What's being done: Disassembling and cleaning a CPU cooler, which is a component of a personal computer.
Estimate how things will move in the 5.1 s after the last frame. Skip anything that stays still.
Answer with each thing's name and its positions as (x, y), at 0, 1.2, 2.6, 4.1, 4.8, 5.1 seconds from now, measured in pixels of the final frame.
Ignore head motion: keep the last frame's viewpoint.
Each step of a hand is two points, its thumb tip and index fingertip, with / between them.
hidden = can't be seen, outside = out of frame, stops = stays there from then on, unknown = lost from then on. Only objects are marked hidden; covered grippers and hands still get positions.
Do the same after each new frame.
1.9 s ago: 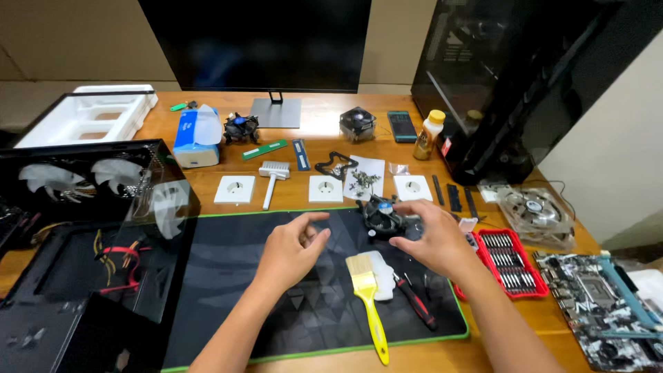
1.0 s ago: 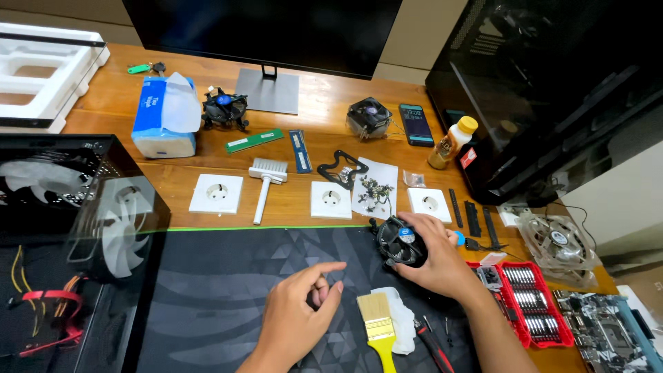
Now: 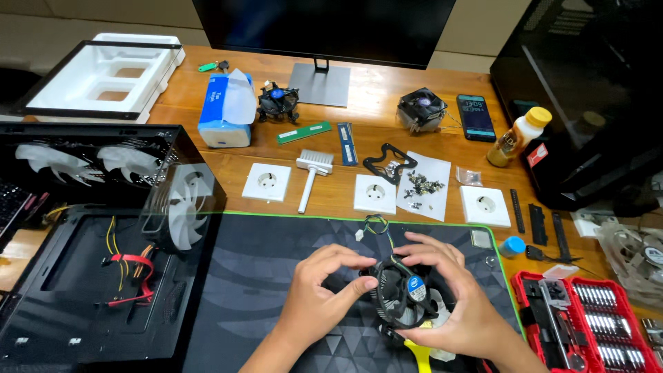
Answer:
round Intel CPU cooler with black fan: (402, 293) (404, 279) (410, 271) (408, 272) (410, 272) (414, 266)
left hand: (376, 279)/(372, 265) (374, 278)/(365, 252) (394, 291)/(384, 291) (394, 291)/(388, 287) (390, 289)/(385, 280) (386, 283)/(391, 274)
right hand: (395, 333)/(403, 268) (394, 315)/(414, 249) (393, 302)/(420, 250) (387, 304)/(417, 250) (392, 302)/(420, 251) (387, 295)/(424, 246)

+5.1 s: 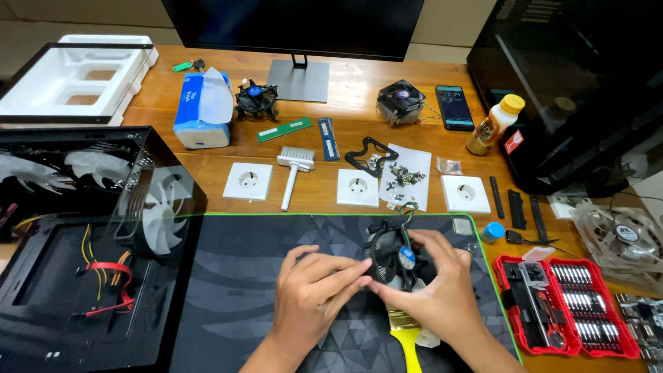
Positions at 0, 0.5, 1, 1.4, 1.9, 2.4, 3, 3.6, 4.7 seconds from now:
round Intel CPU cooler with black fan: (394, 257) (387, 280) (374, 287) (376, 287) (372, 284) (349, 264) (349, 262) (355, 270) (353, 268)
left hand: (366, 276)/(370, 266) (378, 313)/(373, 238) (369, 318)/(375, 242) (372, 315)/(372, 238) (384, 310)/(362, 234) (369, 284)/(326, 220) (368, 286)/(328, 218) (379, 295)/(336, 222) (367, 290)/(337, 224)
right hand: (370, 288)/(404, 237) (380, 314)/(386, 239) (375, 315)/(376, 246) (369, 323)/(378, 245) (376, 341)/(382, 237) (387, 276)/(387, 263) (384, 277)/(388, 267) (385, 292)/(401, 276) (389, 288)/(394, 274)

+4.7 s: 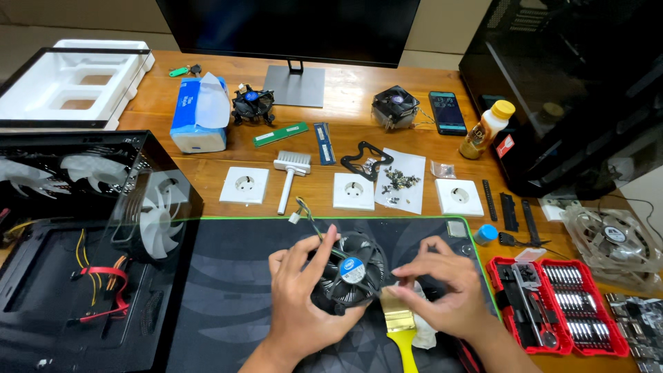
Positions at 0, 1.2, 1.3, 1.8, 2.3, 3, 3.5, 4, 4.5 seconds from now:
round Intel CPU cooler with black fan: (350, 271) (376, 318) (379, 323) (383, 332) (379, 323) (371, 304) (335, 272) (329, 276) (339, 264)
crumpled white tissue: (423, 325) (423, 325) (423, 325) (423, 325) (423, 325) (423, 325) (423, 325) (425, 323) (408, 263)
left hand: (364, 293)/(334, 228) (379, 343)/(384, 266) (382, 349)/(389, 272) (388, 371)/(395, 280) (375, 347)/(390, 274) (386, 344)/(375, 248) (348, 309)/(332, 233) (310, 316)/(342, 241) (320, 275)/(349, 264)
right hand: (386, 291)/(391, 277) (404, 287)/(401, 278) (408, 299)/(407, 286) (414, 319)/(412, 299) (413, 304)/(413, 287) (395, 267)/(390, 259) (411, 265)/(407, 270) (422, 326)/(402, 296) (421, 253)/(418, 245)

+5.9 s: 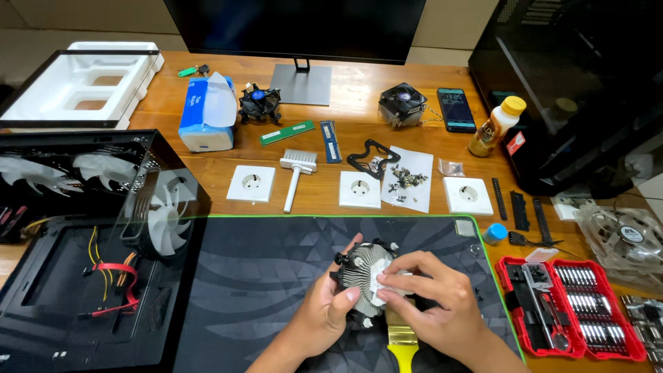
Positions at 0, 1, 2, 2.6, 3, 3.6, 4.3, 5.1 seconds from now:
left hand: (360, 284)/(362, 236) (365, 286)/(359, 235) (367, 287)/(359, 234) (370, 290)/(361, 235) (372, 290)/(363, 236) (365, 285)/(358, 233) stops
right hand: (381, 292)/(379, 282) (382, 286)/(383, 284) (384, 284)/(386, 292) (386, 281)/(392, 289) (391, 276)/(393, 286) (391, 290)/(390, 295) (388, 277)/(392, 286) (384, 279)/(386, 275)

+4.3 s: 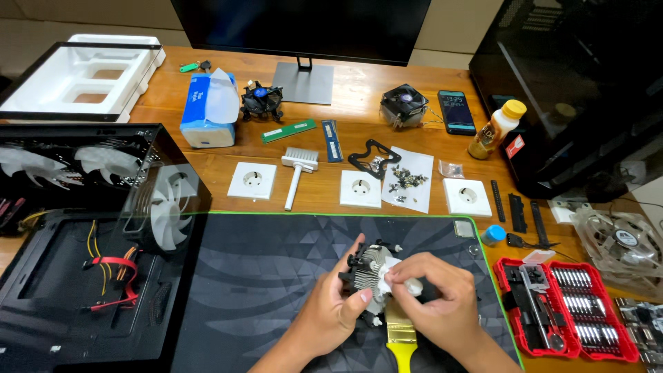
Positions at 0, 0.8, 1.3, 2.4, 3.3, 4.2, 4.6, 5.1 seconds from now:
crumpled white tissue: (394, 278) (392, 275) (390, 278) (390, 276) (383, 275) (376, 284) (380, 280) (382, 276)
left hand: (372, 287)/(364, 234) (368, 285)/(365, 236) (366, 284)/(367, 239) (360, 278)/(364, 239) (361, 277)/(354, 231) (368, 279)/(353, 228) (372, 284)/(354, 230) (366, 278)/(354, 228)
right hand: (390, 276)/(394, 285) (386, 278)/(389, 274) (389, 281)/(390, 283) (390, 277)/(391, 283) (383, 283)/(382, 282) (381, 286)/(378, 290) (383, 281)/(381, 287) (386, 277)/(384, 285)

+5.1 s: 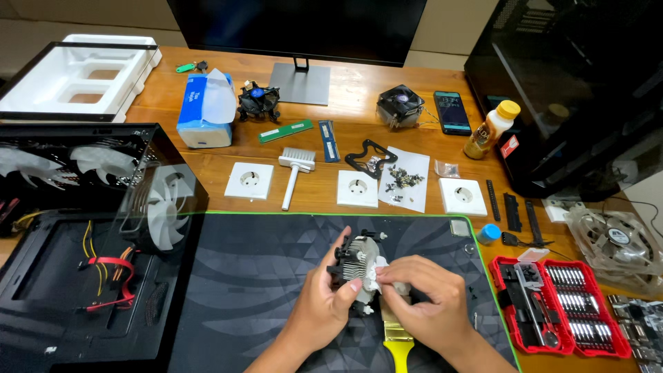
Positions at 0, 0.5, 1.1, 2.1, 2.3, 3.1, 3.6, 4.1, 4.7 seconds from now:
crumpled white tissue: (378, 275) (373, 284) (379, 274) (382, 273) (380, 274) (379, 275) (393, 290) (401, 261) (381, 280)
left hand: (362, 276)/(351, 227) (364, 279)/(353, 228) (364, 278)/(353, 229) (368, 283)/(357, 231) (364, 278)/(355, 230) (367, 281)/(358, 233) (356, 274)/(355, 232) (348, 274)/(362, 238) (345, 276)/(364, 243)
right hand: (382, 275)/(380, 283) (376, 286)/(378, 292) (385, 275)/(384, 280) (388, 271)/(385, 278) (388, 274)/(384, 279) (385, 273)/(382, 282) (388, 287)/(390, 289) (412, 263)/(415, 255) (395, 279)/(391, 285)

